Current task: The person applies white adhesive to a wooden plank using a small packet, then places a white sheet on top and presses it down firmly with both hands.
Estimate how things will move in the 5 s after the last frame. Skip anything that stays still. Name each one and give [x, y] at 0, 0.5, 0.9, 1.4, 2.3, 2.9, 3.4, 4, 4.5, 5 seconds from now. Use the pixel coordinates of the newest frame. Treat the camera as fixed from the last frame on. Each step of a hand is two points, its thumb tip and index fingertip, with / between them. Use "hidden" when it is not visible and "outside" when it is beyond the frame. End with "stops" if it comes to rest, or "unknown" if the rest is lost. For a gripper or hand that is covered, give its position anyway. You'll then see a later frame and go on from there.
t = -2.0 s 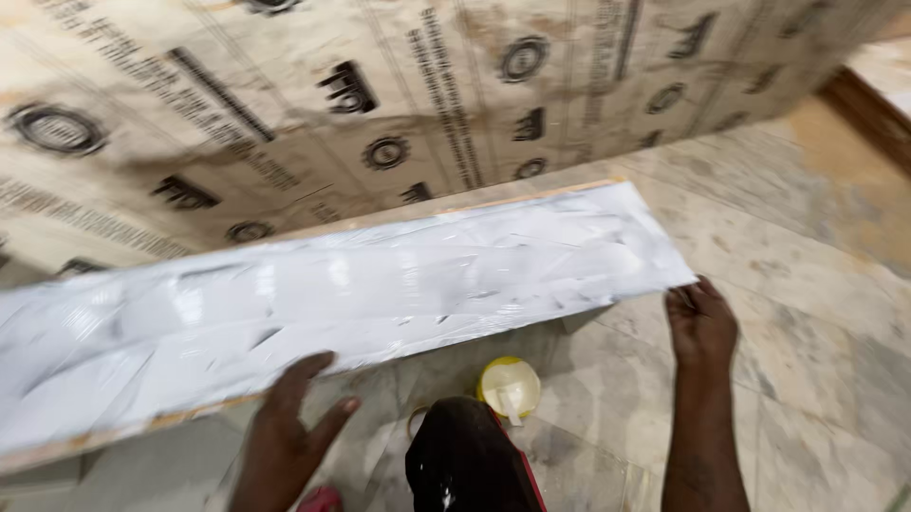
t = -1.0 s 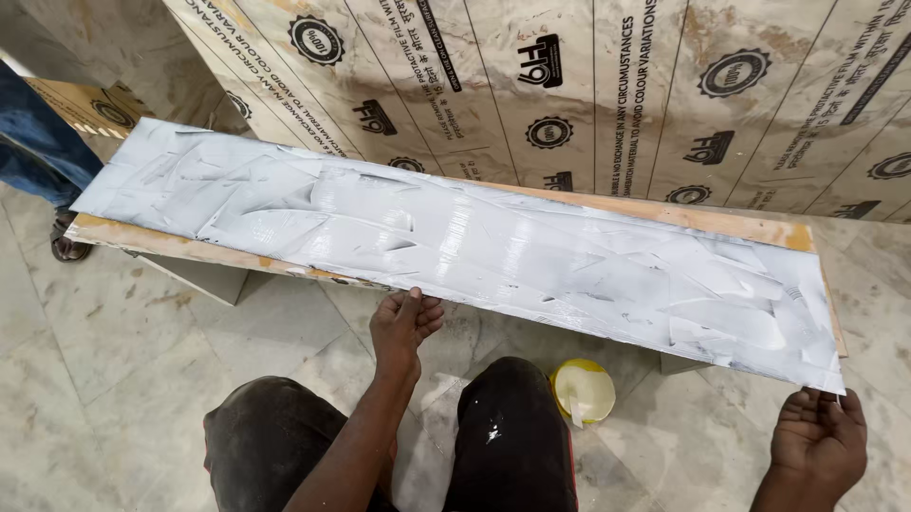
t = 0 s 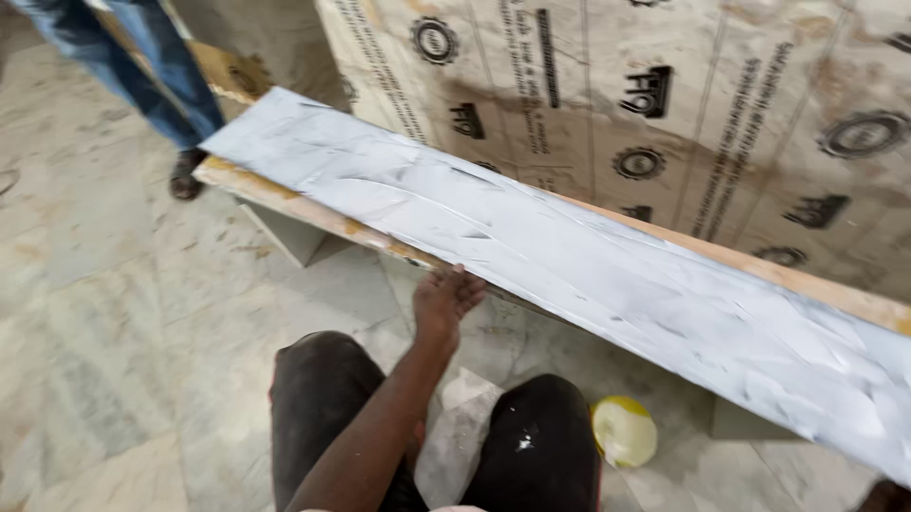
long white laminate sheet: [505, 239] [503, 253] [492, 241] [523, 221] [513, 216] [510, 231] [510, 233] [519, 239] stops
left hand: [458, 265]/[460, 272] [445, 257]/[442, 263] [460, 222]/[442, 210] [493, 170]/[476, 166] [530, 138]/[518, 134] [536, 160]/[528, 157] [536, 167]/[530, 165] [530, 175]/[526, 169] stops
right hand: [908, 474]/outside outside outside outside outside outside outside [909, 361]/outside outside outside

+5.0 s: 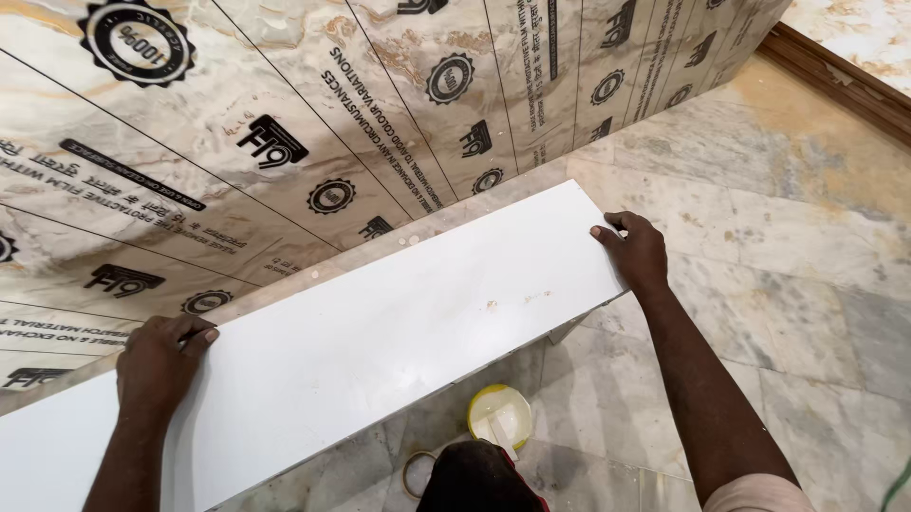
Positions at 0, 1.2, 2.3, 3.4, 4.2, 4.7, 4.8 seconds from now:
long white laminate sheet: [268, 384] [271, 380] [289, 347] stops
left hand: [214, 334]/[206, 332] [544, 336]/[538, 272] [538, 336]/[529, 273] [266, 397]/[179, 380] [146, 432]/[116, 404] [51, 490]/[35, 452] [51, 491]/[35, 453]
right hand: [593, 231]/[610, 219] [597, 229]/[609, 220] [533, 213]/[561, 183] [468, 280]/[478, 244] [322, 376]/[315, 336] outside outside

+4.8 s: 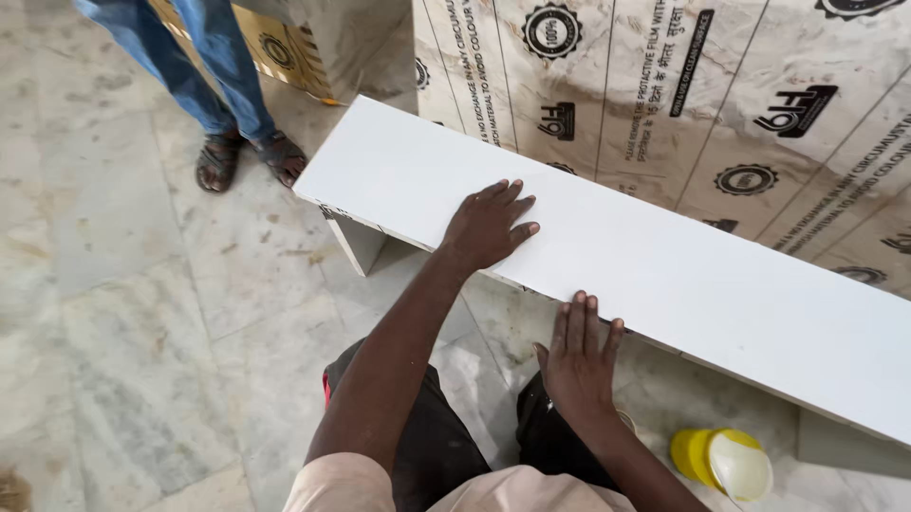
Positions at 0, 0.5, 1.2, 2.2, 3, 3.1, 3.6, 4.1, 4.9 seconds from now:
left hand: [534, 229]/[529, 198] [535, 229]/[529, 198] [407, 189]/[374, 158] [333, 193]/[289, 160] [332, 185]/[286, 154] [335, 186]/[288, 153] [411, 182]/[378, 147] [347, 154]/[312, 149] [383, 165]/[339, 137]
right hand: [537, 345]/[566, 306] [562, 331]/[554, 297] [519, 266]/[534, 212] [352, 116]/[324, 101] [340, 102]/[329, 106] [355, 94]/[344, 91] [437, 222]/[453, 179] [439, 220]/[457, 176] [445, 214]/[463, 174]

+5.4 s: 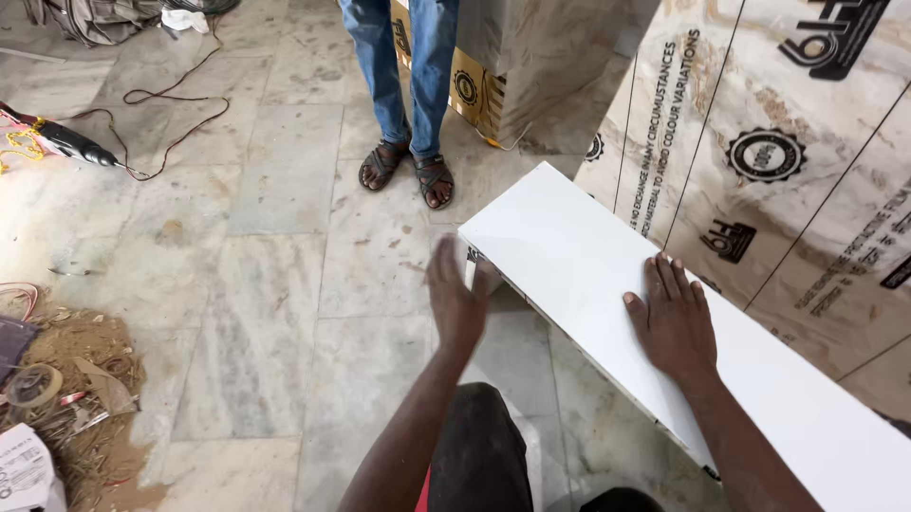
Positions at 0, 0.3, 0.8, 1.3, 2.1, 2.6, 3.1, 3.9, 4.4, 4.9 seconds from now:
left hand: [496, 269]/[461, 241] [489, 259]/[461, 236] [494, 273]/[476, 246] [590, 263]/[580, 228] [593, 277]/[589, 233] [690, 347]/[691, 300] [691, 356]/[700, 310] [588, 225]/[566, 183] [567, 202]/[544, 181] [566, 199]/[550, 169]
right hand: [628, 296]/[653, 261] [625, 296]/[651, 261] [626, 294]/[652, 260] [622, 298]/[656, 263] outside [732, 422]/[792, 406] outside [753, 423]/[806, 401] [745, 426]/[797, 406] [745, 428]/[797, 407]

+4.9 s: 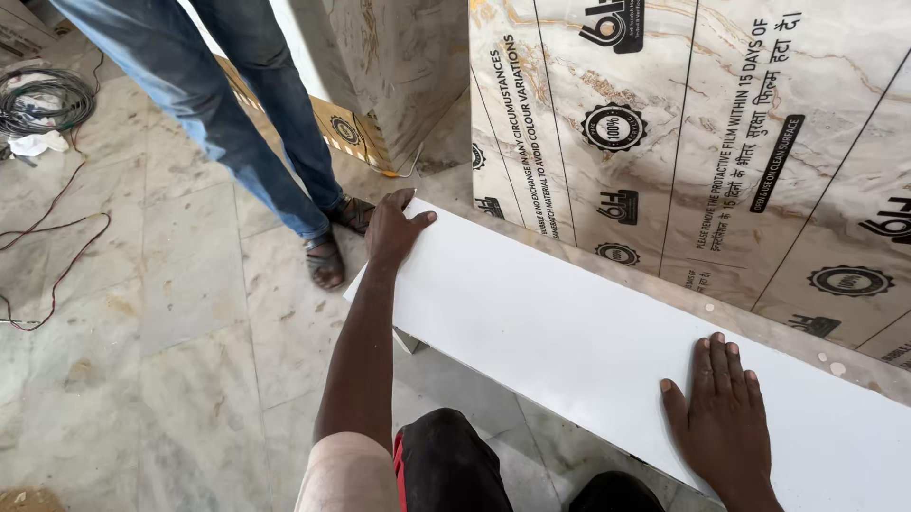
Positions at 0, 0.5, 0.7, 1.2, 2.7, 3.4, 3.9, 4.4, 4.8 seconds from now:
left hand: [434, 216]/[410, 190] [436, 218]/[418, 177] [437, 218]/[430, 177] [438, 215]/[441, 172] [565, 372]/[551, 278] outside outside outside [705, 365]/[693, 322]
right hand: [668, 384]/[709, 344] [667, 382]/[712, 342] [669, 382]/[714, 344] [671, 385]/[715, 347] [700, 383]/[742, 342] outside outside outside [732, 432]/[774, 389]

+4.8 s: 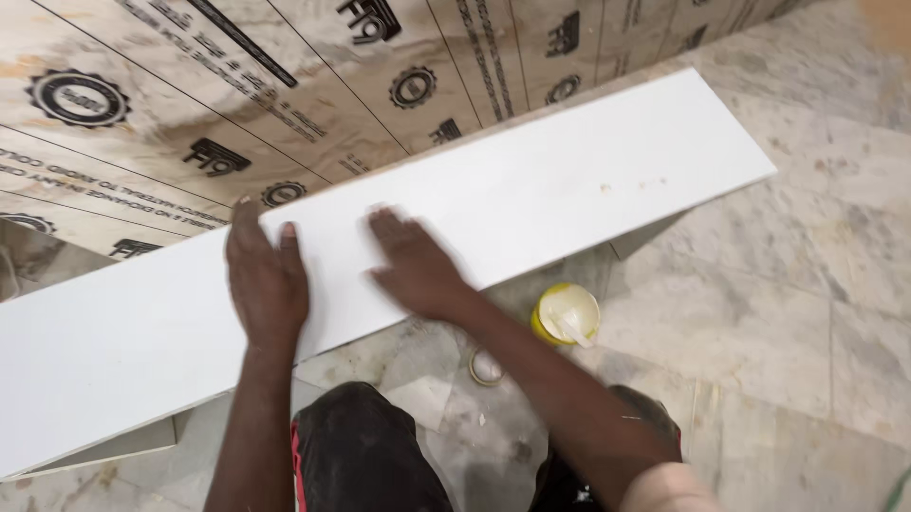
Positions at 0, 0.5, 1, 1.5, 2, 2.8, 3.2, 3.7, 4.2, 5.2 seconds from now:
left hand: [307, 245]/[272, 220] [310, 240]/[254, 215] [318, 240]/[254, 207] [311, 239]/[243, 205] [310, 240]/[244, 204] [380, 248]/[341, 198] [410, 250]/[379, 197] [405, 248]/[373, 198] [397, 251]/[366, 203] [403, 244]/[367, 197]
right hand: [374, 275]/[376, 219] [447, 181]/[466, 130] [461, 160]/[451, 163] [418, 167]/[403, 171] [355, 183]/[334, 189] [611, 355]/[588, 312] [599, 369]/[579, 332] [537, 238]/[561, 190] [458, 206]/[482, 148] [527, 131]/[552, 81]

